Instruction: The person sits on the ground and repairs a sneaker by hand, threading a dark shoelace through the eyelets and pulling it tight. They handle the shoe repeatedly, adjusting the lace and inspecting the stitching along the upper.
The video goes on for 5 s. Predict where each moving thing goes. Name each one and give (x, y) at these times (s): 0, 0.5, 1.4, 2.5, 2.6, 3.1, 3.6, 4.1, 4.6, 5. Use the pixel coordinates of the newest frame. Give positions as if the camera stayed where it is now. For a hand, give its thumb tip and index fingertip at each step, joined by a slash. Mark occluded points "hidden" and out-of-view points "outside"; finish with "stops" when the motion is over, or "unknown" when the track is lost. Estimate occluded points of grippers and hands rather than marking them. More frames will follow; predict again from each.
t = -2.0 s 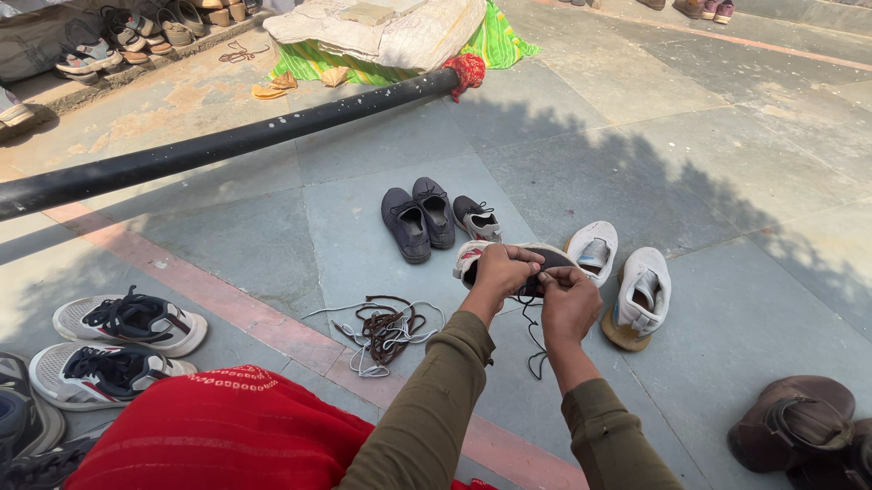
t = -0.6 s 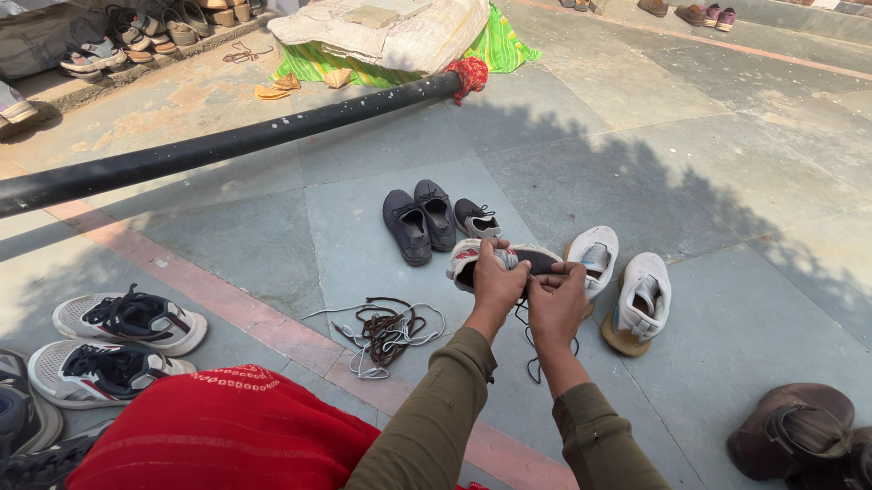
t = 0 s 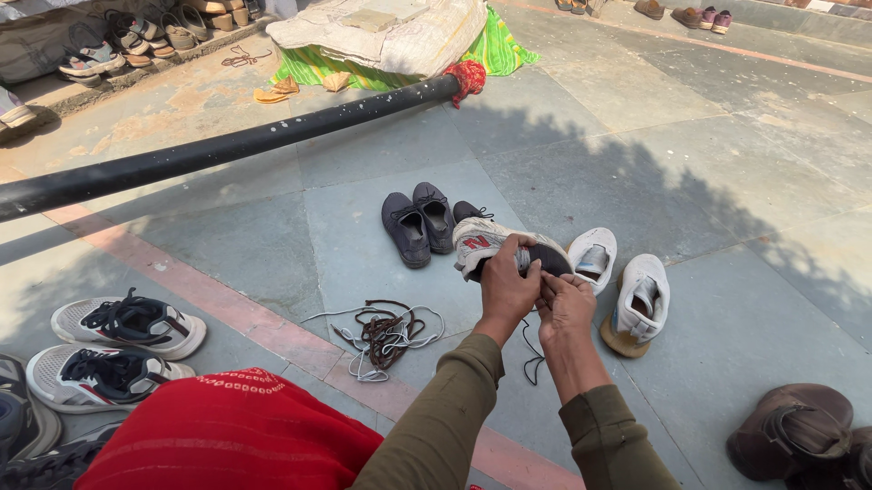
small black and white sneaker: (510, 253) (516, 250) (525, 269) (508, 262) (509, 264) (506, 265) (516, 286) (519, 295) (501, 263) (491, 247)
black shoelace: (531, 346) (536, 343) (533, 349) (532, 354) (530, 352) (535, 355) (543, 340) (538, 348) (497, 341) (456, 299)
left hand: (539, 261)/(530, 243) (544, 259)/(543, 230) (522, 253)/(515, 250) (533, 274)/(534, 264) (535, 273)/(538, 257) (540, 282)/(543, 260) (526, 276)/(521, 264) (534, 290)/(539, 279) (513, 267)/(517, 249) (494, 262)/(516, 245)
right hand: (547, 273)/(563, 272) (557, 259)/(559, 254) (531, 273)/(536, 276) (546, 269)/(542, 271) (546, 268)/(542, 270) (546, 278)/(551, 290) (571, 253)/(563, 261) (569, 256)/(567, 260) (567, 222)/(560, 229) (595, 214)/(591, 220)

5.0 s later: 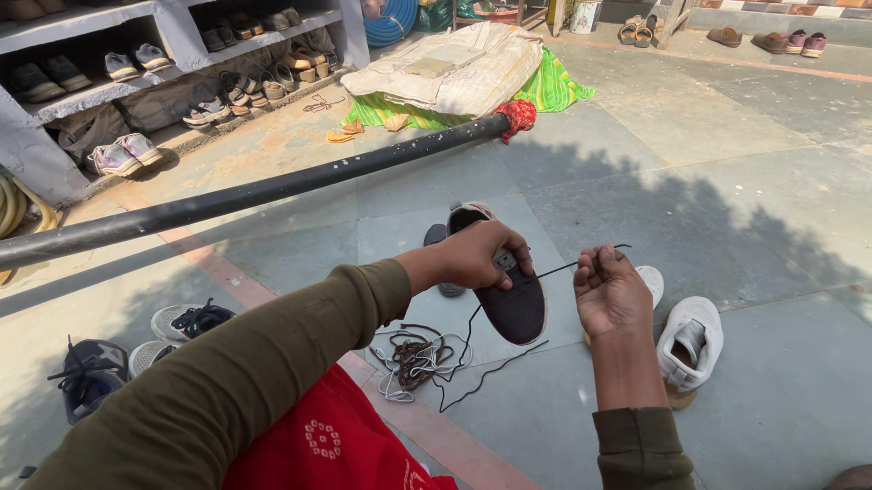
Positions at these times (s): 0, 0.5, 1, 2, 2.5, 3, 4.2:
small black and white sneaker: (500, 275) (464, 258) (442, 242) (503, 269) (482, 277) (433, 227) (450, 205)
black shoelace: (473, 324) (522, 271) (521, 275) (486, 320) (545, 286) (496, 304) (499, 278)
left hand: (503, 289)/(524, 274) (474, 269)/(490, 256) (449, 253)/(468, 247) (512, 281)/(531, 266) (491, 280)/(503, 264) (445, 223)/(452, 206) (465, 193)/(461, 174)
right hand: (608, 248)/(604, 253) (691, 265)/(678, 269) (679, 267)/(686, 266) (561, 278)/(566, 285) (570, 279)/(582, 267) (559, 309)/(557, 302) (530, 406)/(520, 401)

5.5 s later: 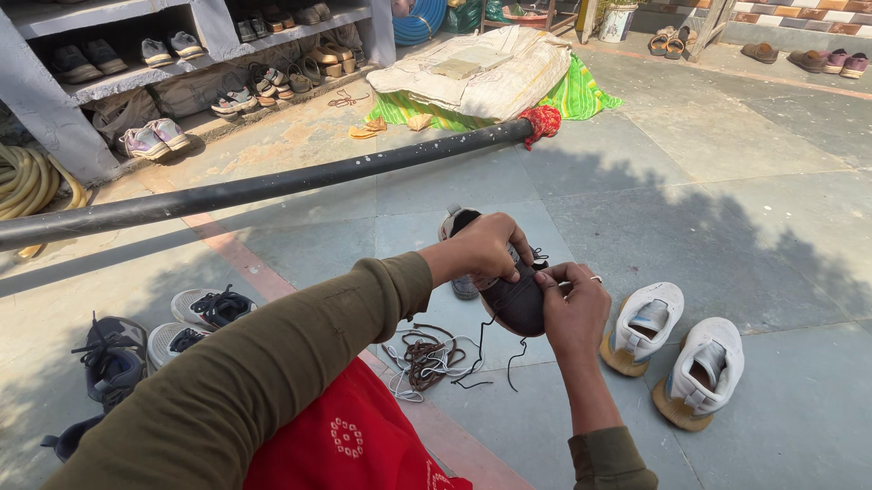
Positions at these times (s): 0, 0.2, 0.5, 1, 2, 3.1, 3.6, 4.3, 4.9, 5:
small black and white sneaker: (503, 275) (503, 277) (502, 278) (497, 262) (502, 267) (504, 270) (522, 294) (515, 290) (507, 278) (509, 278)
black shoelace: (488, 329) (489, 334) (489, 337) (547, 275) (550, 272) (502, 352) (512, 351) (527, 331) (525, 340) (526, 340)
left hand: (512, 280)/(527, 263) (513, 286)/(530, 269) (512, 285)/(528, 267) (500, 248)/(510, 239) (490, 280)/(506, 237) (533, 276)/(528, 281) (533, 301)/(525, 294) (500, 295)/(518, 283) (510, 290)/(521, 277) (512, 291)/(521, 278)
right hand: (540, 275)/(543, 278) (547, 275)/(550, 280) (542, 280)/(544, 284) (594, 272)/(590, 264) (620, 255)/(614, 246) (525, 281)/(544, 264) (549, 270)/(545, 279) (659, 256)/(655, 260) (542, 280)/(538, 276) (543, 282)/(541, 277)

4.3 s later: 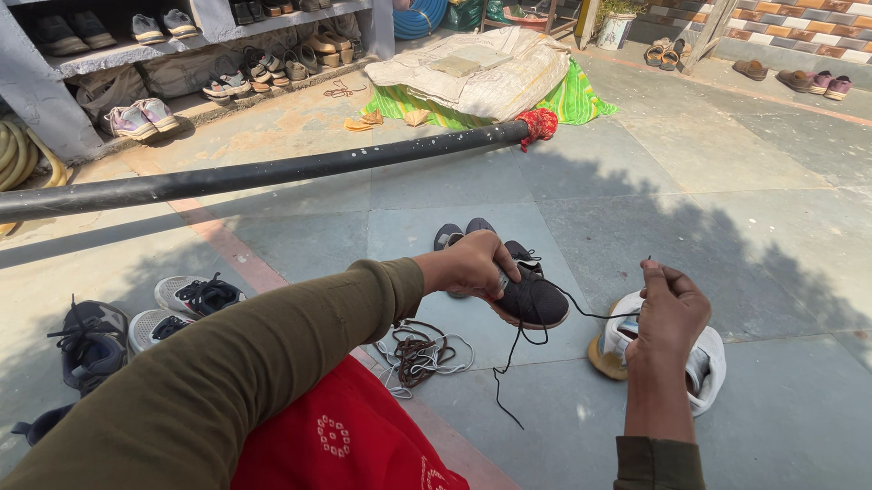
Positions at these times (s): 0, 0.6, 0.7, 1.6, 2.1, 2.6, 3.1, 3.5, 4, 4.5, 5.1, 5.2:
small black and white sneaker: (511, 289) (504, 276) (505, 276) (512, 285) (502, 270) (498, 274) (503, 275) (501, 278) (499, 271) (491, 287) (494, 264) (497, 265)
black shoelace: (520, 329) (519, 338) (520, 339) (521, 348) (512, 341) (506, 348) (508, 352) (511, 354) (506, 348) (520, 365) (520, 305) (526, 299)
left hand: (495, 293)/(514, 282) (506, 289)/(518, 277) (507, 290)/(517, 277) (515, 298)/(532, 266) (507, 284)/(521, 254) (509, 283)/(526, 256) (512, 284)/(531, 246) (510, 285)/(524, 247) (509, 287)/(522, 257) (508, 278)/(514, 258) (494, 261)/(502, 248) (498, 260)/(503, 247)
right hand: (655, 261)/(651, 265) (538, 281)/(534, 276) (539, 282)/(537, 277) (536, 293)/(537, 289) (530, 278)/(529, 276) (530, 281)/(527, 278) (532, 281)/(533, 282) (527, 283)/(529, 286) (528, 280)/(528, 272) (521, 286)/(521, 281) (563, 256)/(557, 262) (567, 252)/(561, 259)

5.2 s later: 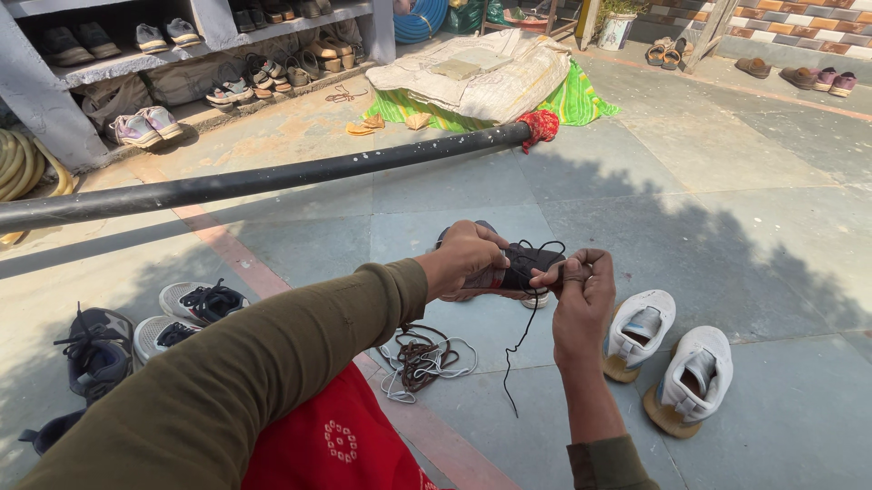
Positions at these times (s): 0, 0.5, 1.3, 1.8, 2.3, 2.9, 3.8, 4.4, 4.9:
small black and white sneaker: (501, 268) (490, 258) (509, 259) (441, 205) (478, 232) (506, 251) (502, 256) (508, 259) (493, 254)
black shoelace: (531, 302) (516, 296) (509, 332) (485, 287) (500, 289) (504, 342) (513, 324) (503, 331) (498, 344)
left hand: (503, 263)/(508, 250) (500, 258)/(500, 239) (515, 265)/(521, 244) (447, 208)/(454, 185) (486, 237)/(494, 214) (507, 251)/(518, 230) (503, 256)/(509, 229) (509, 253)/(519, 242) (500, 248)/(504, 232)
right hand: (572, 255)/(566, 262) (561, 256)/(554, 265) (520, 283)/(532, 286) (501, 320)/(512, 324) (521, 333)/(536, 329) (515, 290)/(523, 300) (572, 275)/(558, 268) (526, 288)/(534, 307) (540, 290)/(532, 301)

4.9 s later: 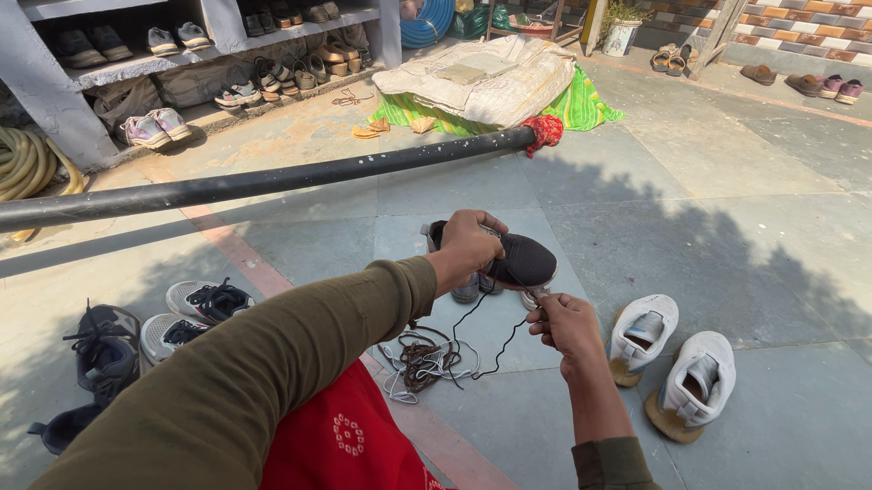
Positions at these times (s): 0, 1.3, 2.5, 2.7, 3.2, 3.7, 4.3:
small black and white sneaker: (493, 257) (500, 267) (511, 277) (511, 275) (514, 274) (513, 278) (519, 273)
black shoelace: (499, 347) (480, 322) (506, 334) (517, 333) (499, 325) (496, 341) (508, 345)
left hand: (501, 252)/(504, 236) (521, 260)/(516, 266) (517, 273)/(519, 257) (520, 273)/(525, 251) (523, 277)/(535, 253) (527, 266)/(531, 261) (543, 267)/(543, 264)
right hand: (540, 293)/(532, 305) (497, 298)/(496, 289) (556, 265)/(548, 273) (545, 275)/(547, 276) (541, 285)/(545, 286) (540, 288)/(542, 291) (546, 286)/(549, 292)

